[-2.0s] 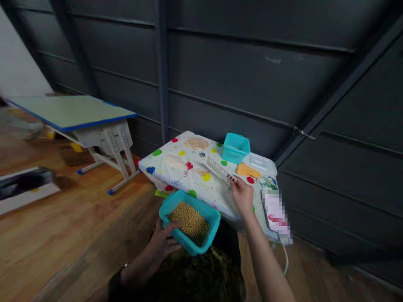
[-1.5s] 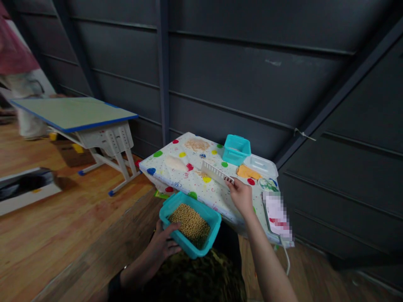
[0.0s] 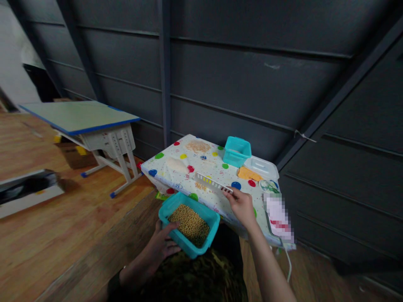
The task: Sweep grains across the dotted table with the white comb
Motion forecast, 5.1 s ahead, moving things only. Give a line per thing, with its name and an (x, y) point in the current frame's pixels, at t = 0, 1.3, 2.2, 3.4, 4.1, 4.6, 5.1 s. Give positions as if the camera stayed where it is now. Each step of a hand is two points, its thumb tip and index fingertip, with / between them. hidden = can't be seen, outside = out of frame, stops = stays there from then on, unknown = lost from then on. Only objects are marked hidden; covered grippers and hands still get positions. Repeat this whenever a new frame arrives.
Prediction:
white slotted plastic comb: (213, 184) (219, 193) (219, 202) (213, 196) (209, 172) (209, 171) (206, 175)
right hand: (225, 191)/(221, 191) (232, 199)/(228, 198) (233, 209)/(229, 208) (227, 202)/(224, 203) (218, 179)/(217, 183) (218, 178)/(219, 184) (216, 179)/(217, 187)

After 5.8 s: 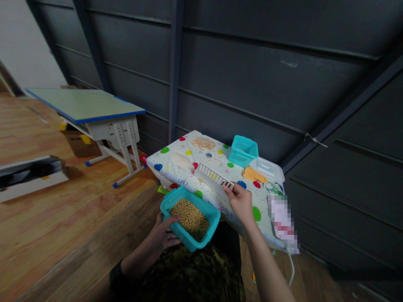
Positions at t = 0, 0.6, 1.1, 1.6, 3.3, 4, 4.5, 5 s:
white slotted plastic comb: (213, 179) (211, 183) (213, 186) (212, 182) (226, 159) (227, 157) (225, 154) (221, 154)
right hand: (224, 185)/(223, 191) (221, 189)/(220, 195) (226, 194)/(223, 198) (224, 185)/(223, 186) (230, 159)/(230, 159) (235, 163)/(233, 165) (232, 159)/(233, 164) (226, 154)/(231, 161)

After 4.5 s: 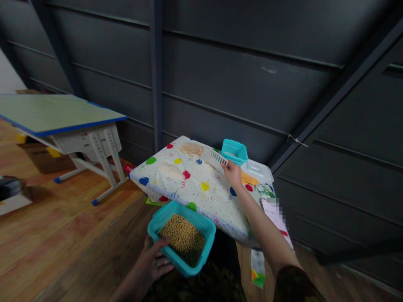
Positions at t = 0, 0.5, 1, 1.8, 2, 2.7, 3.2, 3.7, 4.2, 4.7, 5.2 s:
white slotted plastic comb: (215, 159) (211, 160) (209, 162) (208, 164) (209, 164) (210, 167) (212, 171) (212, 172) (216, 178) (214, 175) (213, 179)
right hand: (222, 164)/(224, 170) (216, 159)/(222, 166) (217, 163)/(219, 166) (217, 164)/(219, 166) (218, 165)/(220, 166) (220, 168)/(222, 168) (222, 170)/(222, 170) (223, 172)/(222, 172) (227, 179)/(228, 179) stops

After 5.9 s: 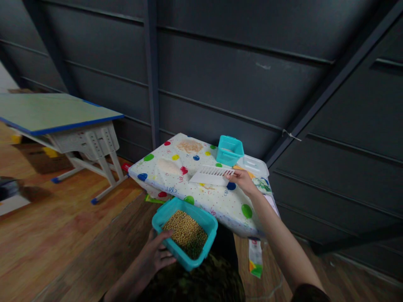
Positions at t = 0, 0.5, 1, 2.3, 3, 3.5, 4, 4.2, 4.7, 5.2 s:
white slotted plastic comb: (212, 175) (210, 178) (208, 180) (206, 189) (203, 195) (220, 187) (218, 158) (212, 158) (189, 166) (206, 157)
left hand: (175, 228)/(165, 228) (175, 229)/(165, 227) (176, 230)/(168, 230) (183, 230)/(172, 228) (179, 231)/(171, 227) (179, 229)/(167, 227) (174, 227)/(165, 226) (173, 227)/(165, 227) stops
right hand: (224, 177)/(225, 177) (221, 179)/(222, 179) (219, 180)/(220, 182) (220, 195)/(220, 201) (214, 203)/(214, 210) (231, 191)/(228, 190) (224, 166)/(223, 166) (217, 165)/(215, 163) (196, 171)/(193, 169) (212, 162)/(210, 163)

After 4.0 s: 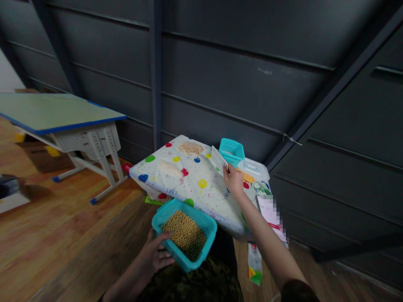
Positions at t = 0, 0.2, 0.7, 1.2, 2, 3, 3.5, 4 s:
white slotted plastic comb: (219, 161) (213, 160) (190, 168) (207, 159) (179, 160) (172, 162) (195, 168) (199, 165)
left hand: (174, 229)/(164, 228) (173, 229)/(164, 229) (172, 232)/(164, 229) (171, 232)/(165, 230) (171, 231)/(165, 229) (169, 234)/(164, 230) (171, 234)/(167, 230) (171, 237)/(168, 233)
right hand: (225, 169)/(223, 168) (218, 168)/(216, 165) (197, 173)/(194, 171) (213, 165)/(211, 166) (187, 166)/(186, 165) (182, 167)/(179, 164) (205, 176)/(202, 175) (207, 169)/(210, 171)

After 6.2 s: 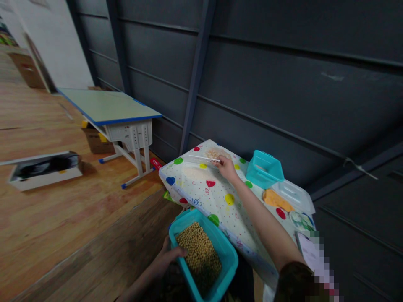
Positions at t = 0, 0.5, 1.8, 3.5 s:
white slotted plastic comb: (201, 160) (226, 169) (193, 172) (197, 163)
right hand: (213, 163)/(217, 165) (234, 177)/(234, 181) (201, 175)/(204, 179) (207, 173)/(205, 174)

